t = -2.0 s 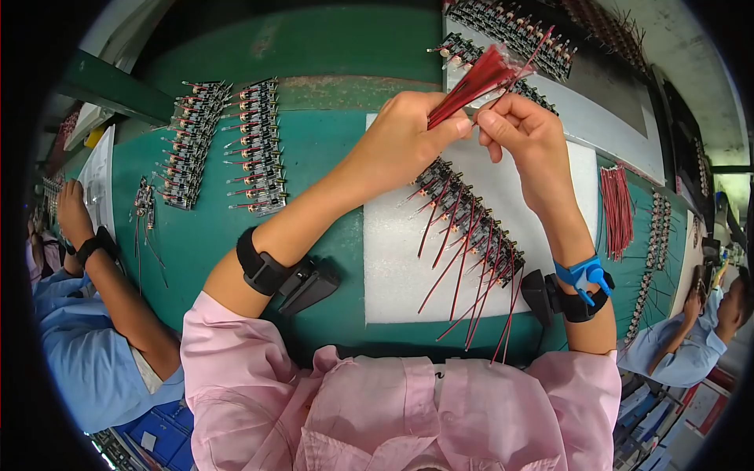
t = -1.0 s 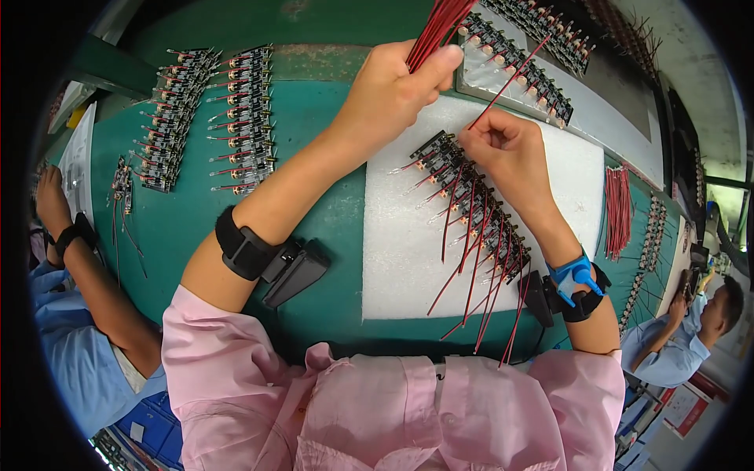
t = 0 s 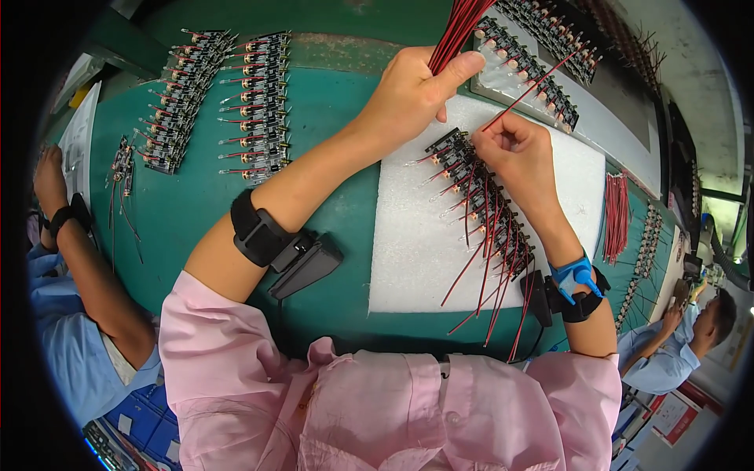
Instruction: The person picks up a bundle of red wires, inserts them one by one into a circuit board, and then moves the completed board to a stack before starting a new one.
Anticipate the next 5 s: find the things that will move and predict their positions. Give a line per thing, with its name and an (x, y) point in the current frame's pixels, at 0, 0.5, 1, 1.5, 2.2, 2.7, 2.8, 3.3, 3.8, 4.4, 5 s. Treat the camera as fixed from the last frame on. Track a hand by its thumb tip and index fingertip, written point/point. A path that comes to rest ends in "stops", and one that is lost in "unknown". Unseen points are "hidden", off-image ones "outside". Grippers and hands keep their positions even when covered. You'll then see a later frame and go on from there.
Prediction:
bundle of red wires: (457, 33) (462, 31) (465, 33) (473, 36) (462, 18) (449, 16) (449, 31) (438, 83) (468, 88) (434, 91) (438, 90)
circuit board strip: (483, 200) (483, 200) (483, 200) (483, 200) (483, 200) (483, 200) (483, 200) (484, 203) (483, 204) (474, 201) (500, 216)
single red wire: (528, 89) (529, 91) (524, 89) (517, 88) (477, 114) (441, 153) (436, 168) stops
left hand: (483, 61)/(456, 93) (483, 62)/(455, 94) (487, 64)/(460, 96) (489, 67)/(473, 90) (484, 48)/(455, 80) (463, 47)/(416, 71) (463, 63)/(415, 83) (440, 128)/(401, 130) (463, 134)/(428, 119) (432, 125)/(396, 119) (430, 138)/(410, 135)

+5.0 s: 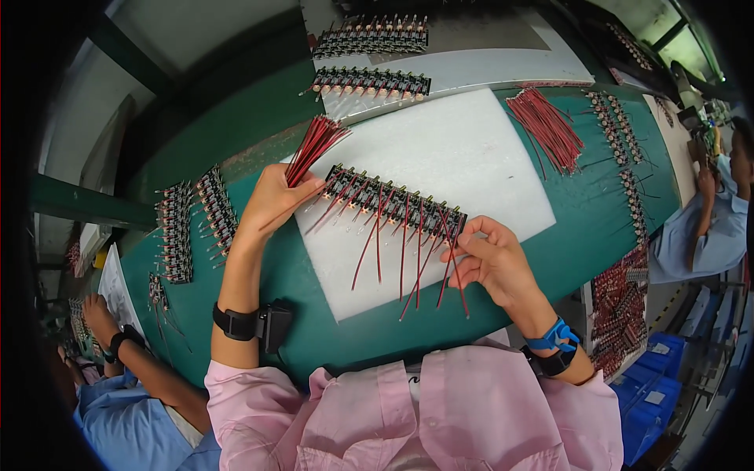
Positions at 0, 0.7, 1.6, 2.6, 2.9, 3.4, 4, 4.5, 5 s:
bundle of red wires: (311, 148) (311, 129) (333, 131) (300, 171) (294, 247) (299, 327) (226, 289) (202, 178) (216, 176)
circuit board strip: (395, 204) (480, 190) (653, 149) (640, 131) stops
circuit board strip: (217, 210) (217, 210) (217, 210) (217, 210) (217, 210) (217, 210) (217, 210) (217, 210) (225, 223)
left hand: (325, 183)/(315, 189) (357, 163)/(354, 173) (370, 160)/(359, 174) (340, 197)/(332, 210) (333, 272)/(323, 267) (336, 340)/(329, 332) (249, 299)/(251, 313) (202, 205)/(192, 205) (206, 208)/(198, 202)
right hand: (465, 236)/(466, 238) (547, 234)/(541, 242) (662, 183)/(658, 180) (686, 189)/(681, 187) (636, 257)/(621, 266) outside/(409, 449) (477, 329)/(460, 325) (497, 297)/(488, 298) (491, 293)/(481, 297)

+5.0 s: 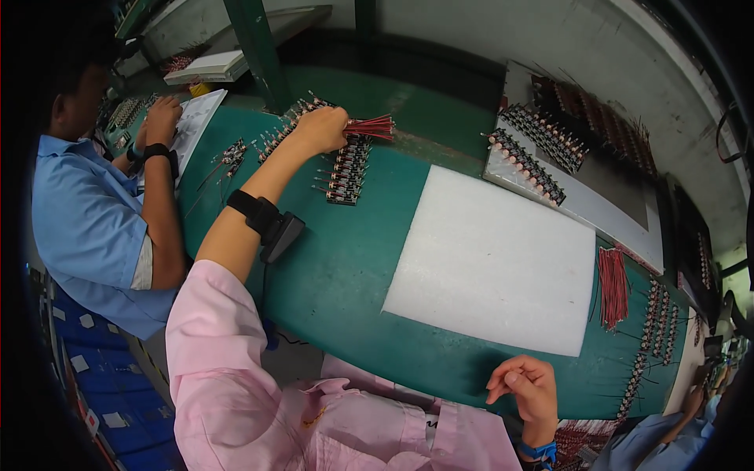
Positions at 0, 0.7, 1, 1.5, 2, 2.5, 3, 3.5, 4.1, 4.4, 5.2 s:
bundle of red wires: (368, 127) (428, 158) (465, 221) (457, 278) (475, 175) (480, 173) (542, 216) (555, 272) (539, 281) (515, 360) (511, 361)
circuit board strip: (350, 165) (435, 218) (477, 262) (469, 276) stops
single red wire: hidden hidden hidden hidden hidden (496, 222) (577, 223) (568, 283) (579, 267) (570, 267) (567, 270)
left hand: (339, 140)/(336, 130) (403, 190)/(395, 182) (443, 246)/(428, 240) (433, 285)/(423, 277) (492, 177)/(511, 200) (507, 183)/(523, 203) (526, 249)/(518, 257) (518, 285)/(511, 280) (506, 283)/(504, 275) (478, 329)/(498, 321) (474, 326)/(480, 323)
right hand: (510, 373)/(498, 373) (504, 369)/(496, 366) (510, 361)/(513, 350) (498, 345)/(517, 319) (518, 260)/(520, 256) (525, 230)/(521, 239) (544, 244)/(538, 249) (535, 289)/(531, 285) (536, 292)/(536, 289) (530, 291)/(531, 290) (528, 289)/(528, 288)

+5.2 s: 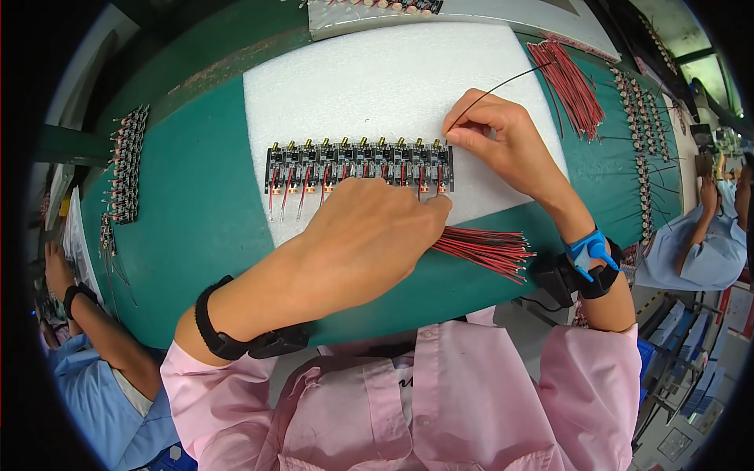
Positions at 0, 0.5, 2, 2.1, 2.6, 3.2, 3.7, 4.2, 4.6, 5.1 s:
bundle of red wires: (481, 248) (481, 248) (480, 251) (479, 251) (481, 252) (482, 253) (482, 254) (441, 282) (390, 209) (388, 196)
single red wire: (495, 87) (486, 80) (473, 97) (473, 112) (482, 131) (469, 138) (476, 180) (521, 155) (551, 164) (567, 183)
left hand: (402, 229)/(409, 218) (402, 229)/(409, 218) (410, 233)/(430, 209) (404, 233)/(416, 216) (410, 233)/(433, 209) (410, 234)/(429, 213) (410, 234)/(415, 219) (366, 251)/(366, 241) (325, 193)/(330, 164) (342, 192)/(341, 154)
right hand: (453, 137)/(453, 134) (453, 138)/(455, 134) (454, 138)/(458, 133) (455, 139)/(457, 134) (458, 142)/(458, 136) (458, 142)/(458, 136) (461, 146)/(458, 140) (465, 157)/(465, 149) (483, 175)/(482, 168) (499, 192)/(498, 185)

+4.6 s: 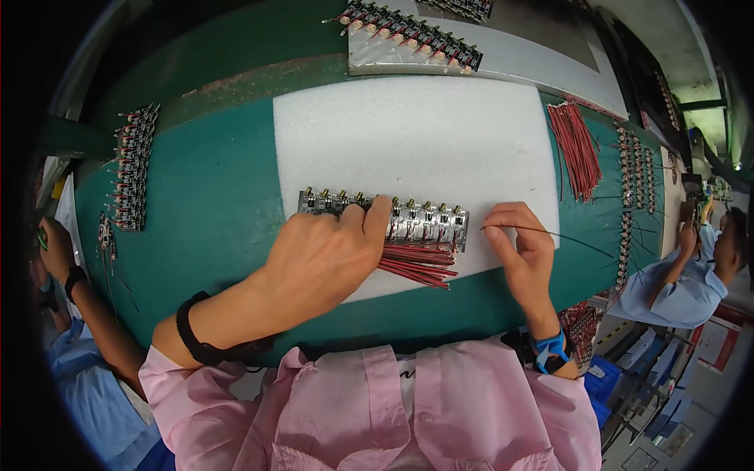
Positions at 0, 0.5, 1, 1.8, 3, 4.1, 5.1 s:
bundle of red wires: (412, 263) (409, 247) (401, 247) (423, 318) (427, 303) stops
circuit board strip: (383, 220) (384, 220) (377, 214) (364, 190) (366, 186) stops
single red wire: (549, 233) (561, 248) (563, 260) (520, 218) (508, 224) (481, 262) (485, 259)
left hand: (353, 240)/(362, 215) (368, 239)/(370, 204) (357, 233)/(369, 192) (383, 280)/(376, 267) (387, 265)/(381, 248) stops
right hand: (490, 233)/(489, 227) (501, 249)/(501, 243) (502, 260)/(502, 254) (461, 224)/(462, 219) (460, 210)/(462, 206) stops

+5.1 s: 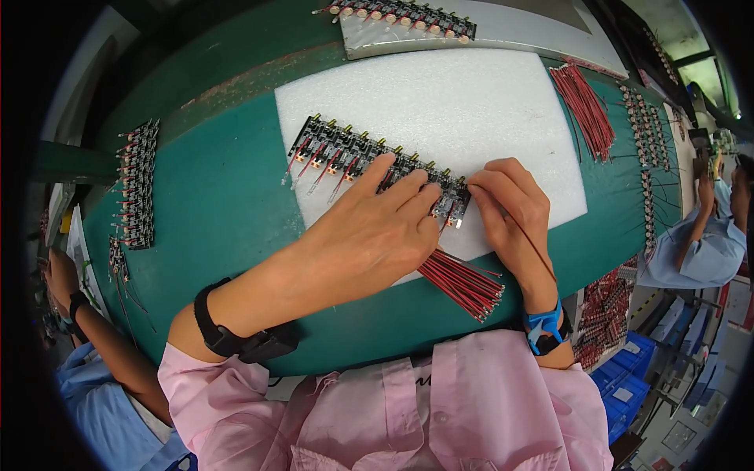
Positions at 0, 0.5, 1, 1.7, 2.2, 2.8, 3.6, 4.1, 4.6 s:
bundle of red wires: (459, 281) (447, 147) (415, 78) (385, 37) (474, 102) (483, 131) (455, 109) (421, 65) (394, 84)
single red wire: (518, 227) (449, 268) stops
single red wire: hidden hidden hidden (494, 74) (519, 67) (519, 98) (492, 110) (508, 140) (421, 250)
left hand: (414, 244)/(410, 229) (432, 191)/(417, 182) (444, 65)/(479, 94) (431, 74)/(448, 107) (464, 148)/(451, 154) (453, 170)/(436, 176) (447, 155)/(419, 165) (442, 106)/(433, 133) (422, 71)/(453, 94)
right hand: (482, 189)/(482, 180) (491, 207)/(486, 194) (486, 165)/(481, 160) (497, 124)/(494, 136) (479, 137)/(476, 144) (473, 174)/(471, 169) (468, 178)/(476, 176) (473, 186)/(475, 180) (458, 168)/(458, 166)

